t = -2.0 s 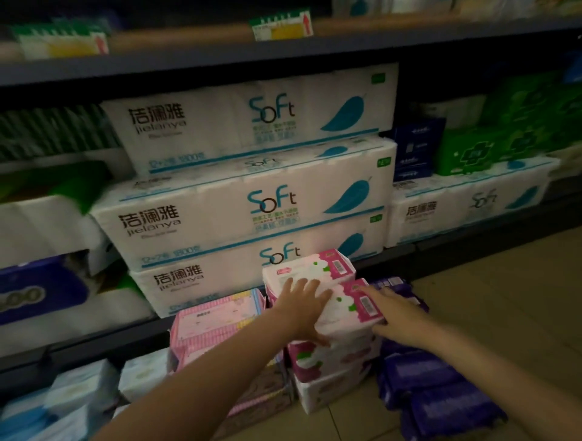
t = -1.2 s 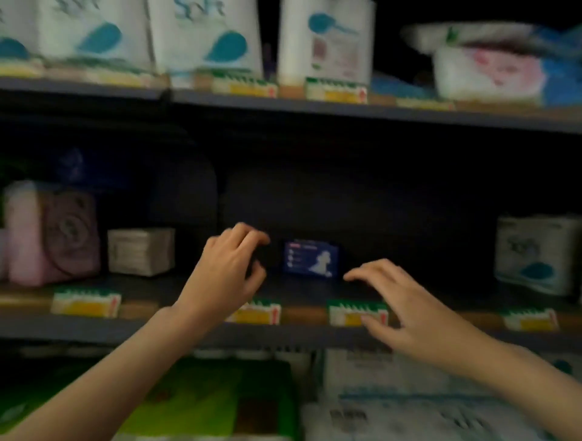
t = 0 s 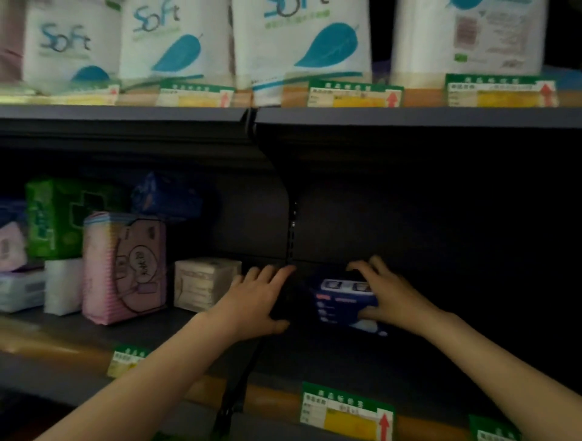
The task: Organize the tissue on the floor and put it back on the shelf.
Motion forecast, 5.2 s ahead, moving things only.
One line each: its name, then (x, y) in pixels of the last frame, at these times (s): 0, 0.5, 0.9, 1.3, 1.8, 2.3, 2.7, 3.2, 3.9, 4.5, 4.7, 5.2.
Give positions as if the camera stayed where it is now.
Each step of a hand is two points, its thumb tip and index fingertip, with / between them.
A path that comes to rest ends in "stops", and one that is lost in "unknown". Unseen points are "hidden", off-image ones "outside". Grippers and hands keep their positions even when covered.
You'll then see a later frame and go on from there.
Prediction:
navy sanitary pad pack: (350, 305) (135, 301) (143, 301) (148, 251) outside outside outside outside hidden hidden hidden hidden
cream tissue pack: (206, 285) (204, 286) (205, 285) (226, 233) outside outside outside outside outside outside outside outside
left hand: (291, 319)/(296, 259) (129, 304)/(113, 274) (136, 309)/(118, 276) (153, 275)/(111, 250) outside outside outside outside unknown
right hand: (352, 313)/(343, 266) (203, 291)/(208, 255) (192, 288)/(211, 262) (219, 264)/(263, 246) outside outside outside outside outside outside outside outside

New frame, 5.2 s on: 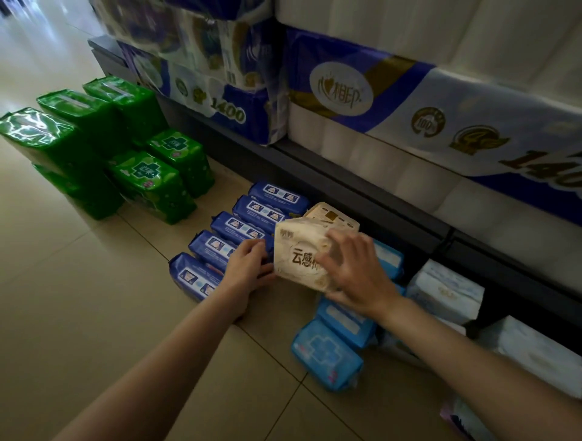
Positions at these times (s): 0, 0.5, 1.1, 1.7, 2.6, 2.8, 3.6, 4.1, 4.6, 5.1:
cream tissue pack: (305, 254) (295, 262) hidden hidden hidden hidden hidden hidden (296, 264) (296, 264)
green pack with cross logo: hidden hidden hidden hidden hidden outside hidden hidden outside (115, 168)
pink handbag-print pack: outside outside outside outside outside outside outside outside (296, 140) (308, 220)
left hand: (265, 243)/(268, 241) (266, 246)/(278, 233) outside unknown
right hand: (325, 299)/(319, 253) (309, 259)/(312, 254) unknown

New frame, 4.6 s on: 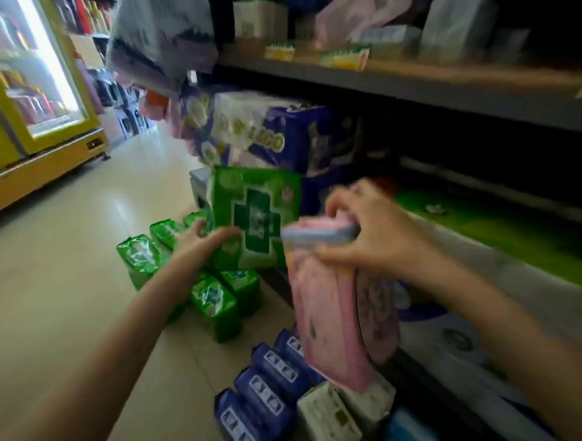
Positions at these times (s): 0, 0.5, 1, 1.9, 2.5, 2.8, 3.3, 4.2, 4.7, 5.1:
green pack with cross logo: (255, 218) (201, 315) (162, 334) (182, 318) stops
pink handbag-print pack: (341, 300) (325, 360) (300, 351) (290, 337) outside outside hidden outside hidden hidden
left hand: (242, 231)/(225, 222) (194, 326)/(175, 296) (140, 326)/(175, 297) (277, 315)/(268, 320) outside outside outside outside outside outside
right hand: (309, 253)/(326, 217) (280, 343)/(287, 316) (256, 341)/(263, 319) (304, 377)/(314, 322) outside outside unknown

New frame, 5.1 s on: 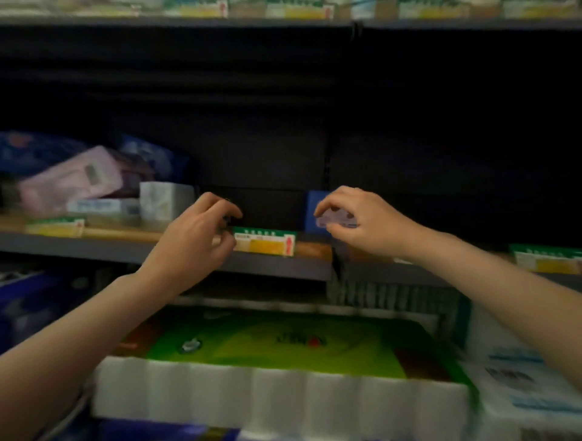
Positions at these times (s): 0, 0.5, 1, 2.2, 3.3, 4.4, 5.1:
blue bubble-print pack: (327, 213) (334, 213) (308, 187) outside outside outside outside
left hand: (232, 234)/(239, 216) (236, 194)/(241, 176) (283, 175)/(261, 169) outside outside outside outside
right hand: (320, 222)/(311, 217) (323, 218)/(324, 181) (312, 208)/(301, 156) (42, 390)/(16, 366) outside outside outside

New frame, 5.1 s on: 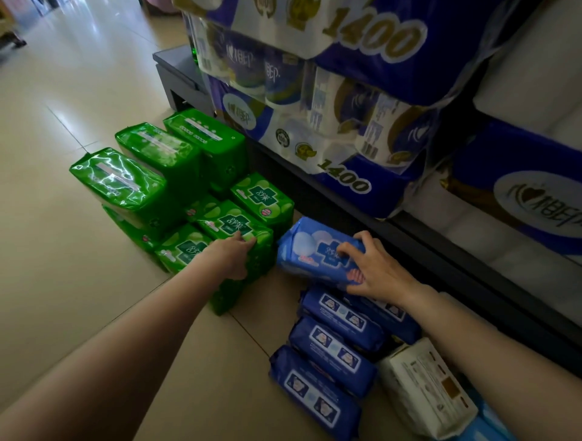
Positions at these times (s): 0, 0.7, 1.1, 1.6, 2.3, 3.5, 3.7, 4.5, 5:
pink handbag-print pack: outside outside outside outside hidden (354, 255) (341, 300) outside outside
left hand: (236, 269)/(256, 232) (291, 201)/(293, 183) outside unknown
right hand: (342, 283)/(337, 250) (363, 191)/(349, 162) unknown

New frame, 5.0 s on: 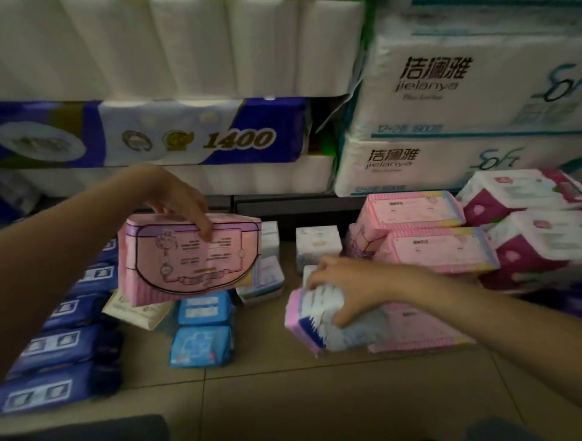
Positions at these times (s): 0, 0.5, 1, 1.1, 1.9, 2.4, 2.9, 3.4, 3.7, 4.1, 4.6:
pink handbag-print pack: (191, 257) (140, 280) (139, 274) (145, 264) (392, 227) (443, 212) (439, 307) hidden hidden hidden hidden
white pure cotton pack: (335, 318) (258, 309) (255, 304) (259, 311) (259, 311) (259, 311) (259, 311) hidden hidden hidden hidden
left hand: (205, 249)/(206, 234) (153, 267)/(155, 252) (151, 258)/(164, 246) (147, 254)/(169, 238) (349, 232)/(403, 172) (405, 228)/(427, 191) (354, 303)/(408, 289) (268, 50)/(292, 29) unknown
right hand: (328, 322)/(300, 287) (262, 319)/(243, 268) (255, 317)/(243, 271) (235, 291)/(239, 265) (435, 169)/(396, 201) (500, 214)/(437, 207) (463, 320)/(430, 277) (348, 79)/(330, 47) unknown

